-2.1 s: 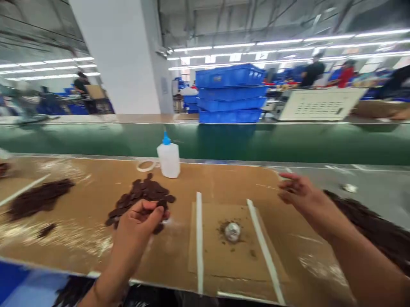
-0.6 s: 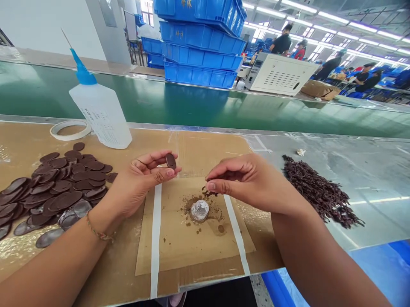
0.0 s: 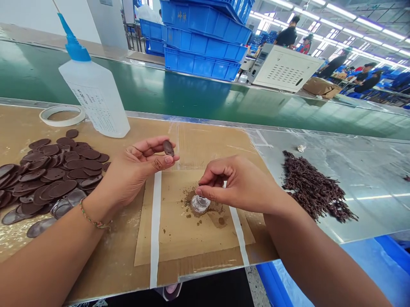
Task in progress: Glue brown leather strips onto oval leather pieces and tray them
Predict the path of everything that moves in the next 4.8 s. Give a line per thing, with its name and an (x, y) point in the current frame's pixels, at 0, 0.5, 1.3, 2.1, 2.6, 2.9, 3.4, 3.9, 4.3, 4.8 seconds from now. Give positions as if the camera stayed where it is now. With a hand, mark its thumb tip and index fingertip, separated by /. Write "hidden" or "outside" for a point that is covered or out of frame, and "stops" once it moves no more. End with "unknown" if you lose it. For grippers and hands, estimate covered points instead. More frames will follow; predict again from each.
brown oval leather piece: (168, 148) (170, 148) (193, 171) (188, 171) (185, 178) (184, 180) stops
brown branched leather strip: (204, 189) (205, 190) (206, 165) (191, 170) (187, 179) (185, 182) stops
left hand: (177, 156)/(172, 141) (178, 159)/(173, 142) (197, 180)/(197, 160) (195, 178)/(195, 164) (197, 183)/(188, 178) (193, 178)/(181, 179) (195, 187)/(179, 178) (197, 187)/(181, 177) (196, 187)/(179, 179) (195, 184)/(180, 177)
right hand: (198, 191)/(203, 193) (199, 192)/(203, 195) (204, 155)/(204, 157) (190, 171)/(193, 174) (185, 166)/(192, 177) stops

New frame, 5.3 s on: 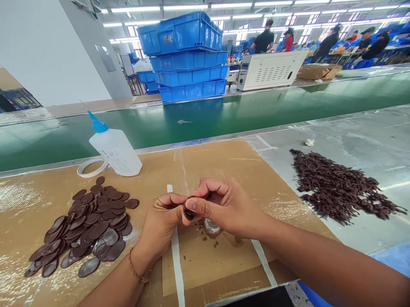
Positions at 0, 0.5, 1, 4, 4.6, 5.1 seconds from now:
brown oval leather piece: (188, 210) (189, 210) (189, 210) outside hidden hidden
brown branched leather strip: (190, 211) (190, 211) (190, 212) outside hidden hidden
left hand: (199, 213)/(187, 206) (196, 204)/(187, 208) (197, 206)/(185, 208) unknown
right hand: (185, 204)/(198, 207) (185, 202)/(198, 207) (185, 203)/(198, 208) outside outside (309, 188)/(303, 191)

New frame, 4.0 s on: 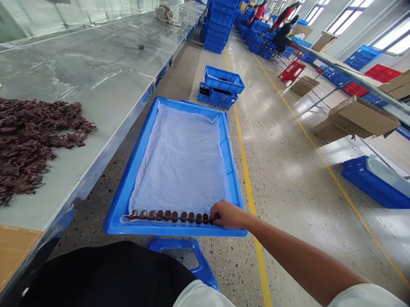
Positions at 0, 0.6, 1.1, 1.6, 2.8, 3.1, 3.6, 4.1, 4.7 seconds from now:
right hand: (213, 223)/(213, 220) (196, 195)/(197, 198) outside unknown

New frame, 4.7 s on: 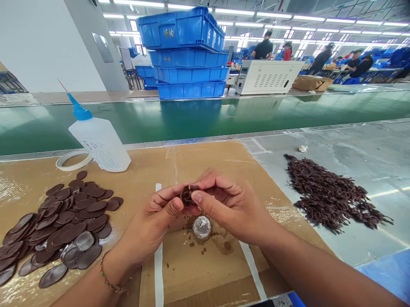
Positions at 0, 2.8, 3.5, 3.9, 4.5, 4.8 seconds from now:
brown oval leather piece: (187, 196) (155, 200) (158, 198) stops
brown branched leather strip: (190, 194) (158, 198) (160, 196) stops
left hand: (184, 197)/(193, 188) (156, 200)/(164, 188) (168, 193)/(167, 187) stops
right hand: (192, 197)/(195, 198) (163, 199)/(174, 203) (152, 204)/(164, 206) (150, 209)/(163, 206) (150, 208)/(164, 206) (152, 202)/(166, 207)

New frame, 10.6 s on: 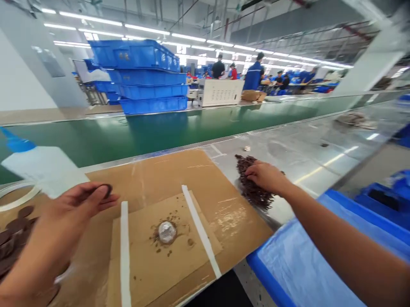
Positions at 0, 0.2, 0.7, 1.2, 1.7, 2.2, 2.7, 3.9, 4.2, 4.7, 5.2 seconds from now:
brown oval leather piece: hidden (115, 200) (132, 202) (138, 205) (134, 208) (128, 202) (128, 200) (138, 210) (140, 213) (137, 213) (133, 216)
brown branched leather strip: hidden (250, 164) (153, 179) (158, 178) (152, 207) (163, 220) (164, 218) (151, 194) (138, 207) (138, 210) (136, 213)
right hand: (243, 173)/(246, 175) (244, 162)/(247, 165) (151, 179)/(153, 174) (160, 186)/(155, 176) (153, 215)/(153, 207) (159, 225)/(164, 226) (160, 225)/(166, 228) (149, 189)/(156, 190) (138, 206)/(142, 205) (140, 211)/(141, 210) (132, 214)/(143, 217)

